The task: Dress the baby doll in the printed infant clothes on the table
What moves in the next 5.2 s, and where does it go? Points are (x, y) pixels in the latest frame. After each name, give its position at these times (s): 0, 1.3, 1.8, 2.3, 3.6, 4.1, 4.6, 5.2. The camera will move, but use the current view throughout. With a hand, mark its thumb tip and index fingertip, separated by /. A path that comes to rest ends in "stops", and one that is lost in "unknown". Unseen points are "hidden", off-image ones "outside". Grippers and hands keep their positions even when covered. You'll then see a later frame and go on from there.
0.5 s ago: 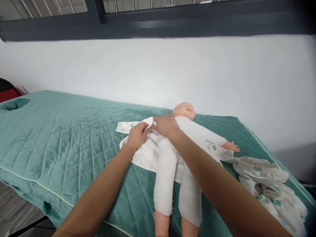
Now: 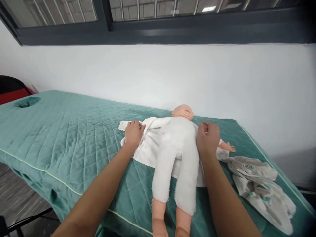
baby doll: (178, 145) (169, 147) (168, 148) (164, 136) (160, 132) (161, 139) (162, 146) (162, 146)
printed infant shirt: (149, 142) (180, 160) (183, 159) hidden (191, 150) (190, 150) (168, 139) (161, 136)
left hand: (144, 125)/(140, 126) (179, 120)/(175, 125) (187, 123)/(187, 120) (195, 136)/(199, 134) (191, 131)/(190, 129) unknown
right hand: (199, 123)/(197, 122) (181, 136)/(179, 127) (180, 136)/(179, 127) unknown

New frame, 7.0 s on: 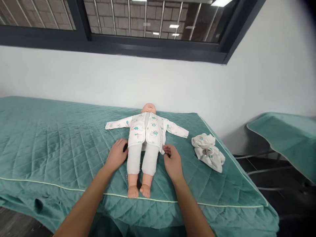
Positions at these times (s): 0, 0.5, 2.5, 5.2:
printed infant shirt: (148, 130) (148, 130) (147, 123) (131, 122)
left hand: (127, 148)/(130, 146) (128, 149)/(130, 147) (125, 112)/(129, 111) (117, 118)/(114, 116)
right hand: (165, 154)/(163, 147) (162, 151)/(161, 148) (170, 117)/(166, 117) (156, 123)/(157, 123)

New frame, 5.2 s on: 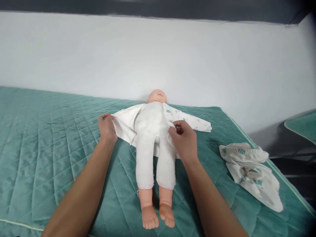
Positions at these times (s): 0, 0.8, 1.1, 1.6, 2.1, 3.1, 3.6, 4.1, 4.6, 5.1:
printed infant pants: (251, 171) (251, 171) (251, 171) (251, 171) (251, 171) (257, 174) (243, 171) hidden hidden hidden
left hand: (114, 116)/(110, 114) (135, 118)/(138, 108) (134, 118)/(135, 112) (135, 143)/(134, 146) (134, 150)/(134, 151) (126, 166)/(128, 165) (122, 192)/(131, 179) unknown
right hand: (172, 128)/(173, 126) (176, 125)/(173, 115) (174, 122)/(176, 111) (183, 144)/(182, 129) (183, 174)/(175, 159) (235, 168)/(231, 153) (245, 173)/(242, 164) unknown

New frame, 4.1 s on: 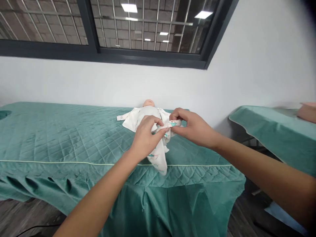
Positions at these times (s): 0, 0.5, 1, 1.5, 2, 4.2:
printed infant pants: (160, 146) (158, 142) (155, 133) (160, 137) (161, 136) (151, 157)
left hand: (167, 128)/(164, 126) (163, 104)/(157, 100) (151, 80)/(147, 92) (160, 96)/(161, 105) (162, 117)/(163, 120) (157, 144)/(158, 145)
right hand: (171, 127)/(173, 124) (178, 87)/(177, 94) (170, 114)/(170, 117) (164, 123)/(161, 126) (168, 110)/(166, 112) unknown

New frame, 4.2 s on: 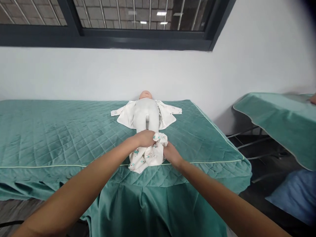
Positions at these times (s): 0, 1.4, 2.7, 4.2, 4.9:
printed infant pants: (148, 155) (142, 132) (145, 130) (152, 144) (150, 146)
left hand: (154, 141)/(156, 142) (141, 120)/(140, 118) (138, 120)/(139, 121) (146, 144)/(146, 145) (142, 144)/(141, 148)

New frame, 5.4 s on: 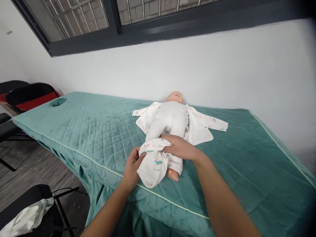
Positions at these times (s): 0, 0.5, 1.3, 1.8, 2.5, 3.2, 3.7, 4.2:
printed infant pants: (157, 161) (162, 167) (157, 154) (160, 145) (162, 145) (162, 149) (163, 149) (162, 144)
left hand: (148, 152)/(146, 151) (151, 175)/(149, 158) (147, 140)/(143, 137) (152, 125)/(151, 124) (149, 126)/(153, 124) (154, 133)/(152, 136) (155, 140)/(159, 139) (154, 124)/(153, 125)
right hand: (160, 148)/(160, 147) (161, 153)/(158, 148) (160, 146)/(156, 138) (163, 133)/(166, 135) (173, 127)/(176, 132) (171, 134)/(176, 141) (171, 130)/(172, 134) (173, 128)/(177, 135)

